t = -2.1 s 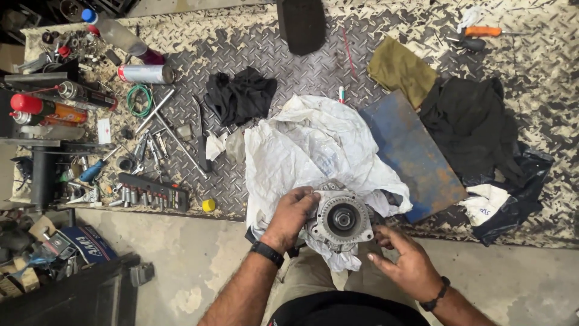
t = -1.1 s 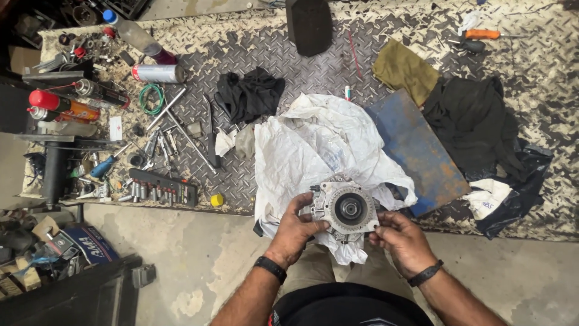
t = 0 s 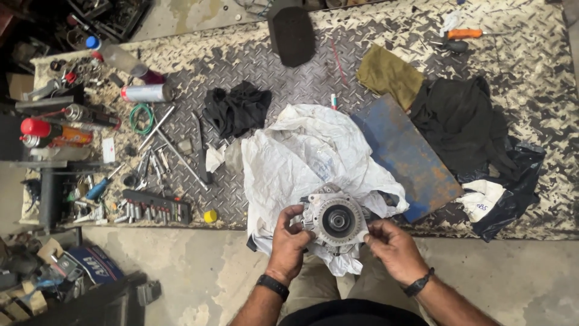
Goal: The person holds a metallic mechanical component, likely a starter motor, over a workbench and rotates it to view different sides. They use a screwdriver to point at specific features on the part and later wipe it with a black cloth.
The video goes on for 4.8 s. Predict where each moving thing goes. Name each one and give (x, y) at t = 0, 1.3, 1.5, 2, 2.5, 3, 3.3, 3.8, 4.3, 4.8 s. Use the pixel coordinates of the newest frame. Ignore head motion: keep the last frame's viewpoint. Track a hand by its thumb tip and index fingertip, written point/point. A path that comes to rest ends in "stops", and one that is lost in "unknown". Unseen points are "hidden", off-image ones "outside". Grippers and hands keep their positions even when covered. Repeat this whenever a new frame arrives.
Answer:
metal pump-like part with gear: (336, 220) (333, 222) (324, 220) (329, 219) stops
right hand: (367, 240)/(365, 233) (363, 240)/(363, 237) (354, 239)/(352, 236) (368, 223)/(363, 216) (349, 198)/(343, 190) (348, 200)/(343, 191) (346, 202)/(343, 192) (348, 203)/(341, 190) (352, 197)/(343, 191) (355, 198)/(346, 193)

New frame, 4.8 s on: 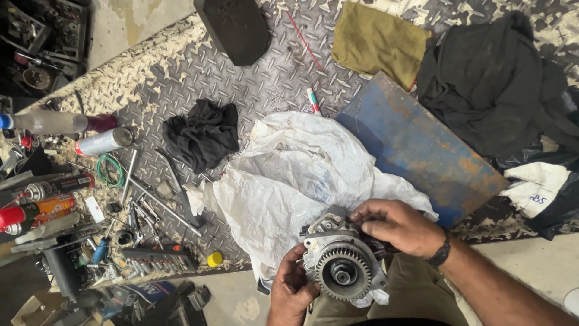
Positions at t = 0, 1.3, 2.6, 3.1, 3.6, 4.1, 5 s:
metal pump-like part with gear: (341, 259) (340, 262) (340, 259) (342, 260) (342, 259) (333, 275) (340, 254)
left hand: (320, 284)/(303, 248) (319, 286)/(303, 248) (315, 299)/(302, 227) (321, 298)/(311, 233) (320, 307)/(299, 230) (325, 309)/(291, 244) (331, 292)/(323, 250)
right hand: (364, 228)/(351, 220) (381, 264)/(371, 229) (370, 294)/(372, 229) (373, 288)/(374, 227) (376, 279)/(376, 223) (345, 310)/(354, 240) (332, 246)/(354, 198)

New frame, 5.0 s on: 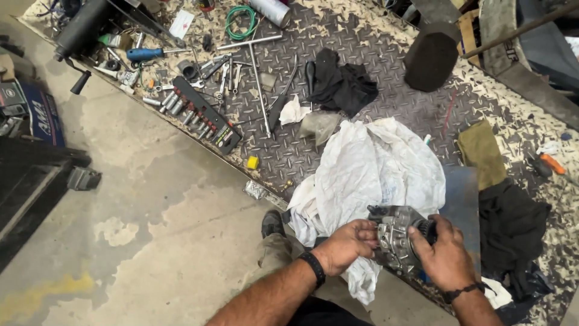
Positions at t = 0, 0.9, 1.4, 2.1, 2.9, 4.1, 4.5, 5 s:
metal pump-like part with gear: (399, 238) (374, 225) (380, 227) (383, 224) (347, 207) (368, 211) (389, 218) (393, 218)
left hand: (372, 256)/(379, 228) (383, 282)/(377, 235) (366, 280)/(373, 257) (358, 237)/(357, 202) (326, 221)/(334, 182) (361, 230)/(350, 183) (389, 233)/(385, 189) (389, 230)/(388, 188)
right hand: (412, 228)/(434, 215) (392, 199)/(382, 187) (387, 197)/(379, 181) (405, 192)/(392, 184) (346, 223)/(366, 190) (372, 223)/(379, 189) (397, 231)/(405, 200) (400, 231)/(406, 199)

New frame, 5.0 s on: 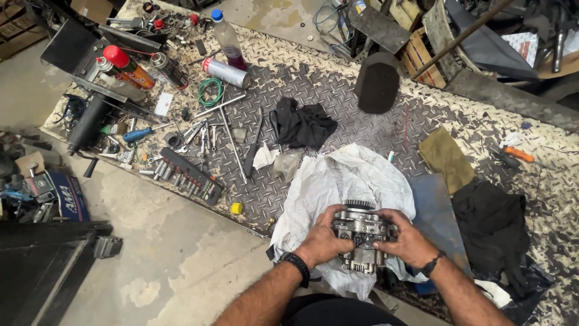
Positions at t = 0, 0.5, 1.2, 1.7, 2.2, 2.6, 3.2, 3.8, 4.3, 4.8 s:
metal pump-like part with gear: (361, 235) (360, 235) (360, 234) (360, 235) (361, 237) (360, 240) (359, 240) (350, 233) (338, 228) (338, 232)
green-handled screwdriver: hidden hidden hidden hidden hidden hidden hidden hidden (391, 278) (427, 302)
left hand: (350, 249)/(347, 209) (353, 247)/(346, 212) (353, 248)/(340, 208) (344, 218)/(335, 213) (356, 210)/(337, 217) (351, 214)/(332, 213) (348, 217)/(336, 215) (332, 209)/(336, 214) (317, 204)/(332, 214) (319, 208)/(332, 214)
right hand: (374, 246)/(375, 215) (373, 245)/(373, 215) (376, 243)/(378, 212) (377, 244)/(378, 212) (375, 248)/(376, 215) (371, 255)/(375, 224) (392, 229)/(377, 224) (378, 238)/(374, 221) (389, 287)/(396, 274) (449, 315)/(436, 302)

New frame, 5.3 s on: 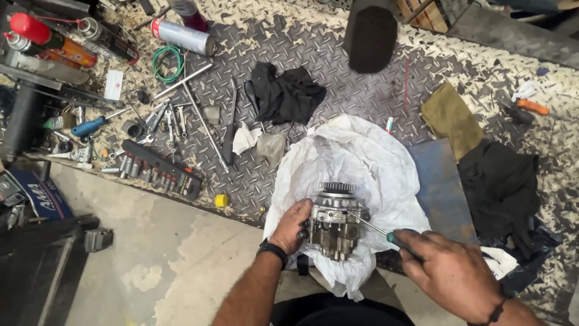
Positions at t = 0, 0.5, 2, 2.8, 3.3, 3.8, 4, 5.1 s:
green-handled screwdriver: (389, 236) (384, 252) (396, 257) (386, 262) (395, 272) (395, 265) (393, 265) (377, 265)
left hand: (311, 199)/(323, 205) (314, 201)/(322, 209) (315, 206)/(324, 210) (315, 210)/(324, 203) stops
right hand: (403, 260)/(395, 230) (393, 271)/(384, 239) (413, 266)/(397, 249) (395, 275)/(382, 260) (409, 285)/(396, 261) (404, 276)/(397, 253) (405, 273)/(391, 259) (386, 273)/(372, 261)

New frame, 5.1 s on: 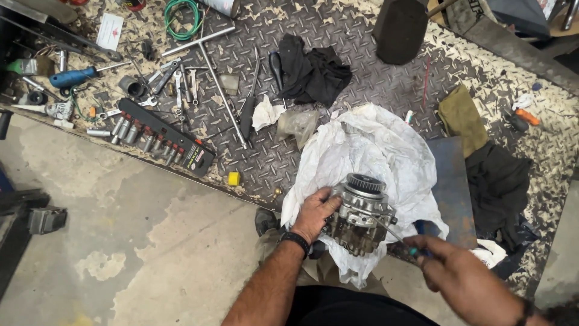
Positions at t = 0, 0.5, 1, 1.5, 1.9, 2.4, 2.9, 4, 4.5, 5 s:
metal pump-like part with gear: (359, 214) (360, 214) (364, 216) (386, 219) (395, 218) (391, 214) (399, 221) (415, 217) (414, 215) (416, 220)
green-handled screwdriver: (411, 250) (403, 253) (423, 240) (441, 247) (460, 227) (443, 237) (466, 247) (455, 266) (449, 267) (448, 268)
left hand: (342, 196)/(336, 187) (342, 193)/(343, 190) (344, 198)/(346, 193) (378, 218)/(364, 192) (393, 220)/(369, 192) (385, 213)/(363, 189) (408, 235)/(373, 200) (423, 249)/(390, 209) (421, 247)/(388, 208) (423, 251)/(387, 213)
right hand: (422, 257)/(403, 246) (409, 266)/(401, 240) (438, 246)/(417, 237) (453, 255)/(435, 243) (474, 226)/(451, 225) (455, 244)/(437, 232) (486, 251)/(461, 244) (461, 275)/(449, 256) (455, 278)/(450, 260) (457, 279)/(449, 262)

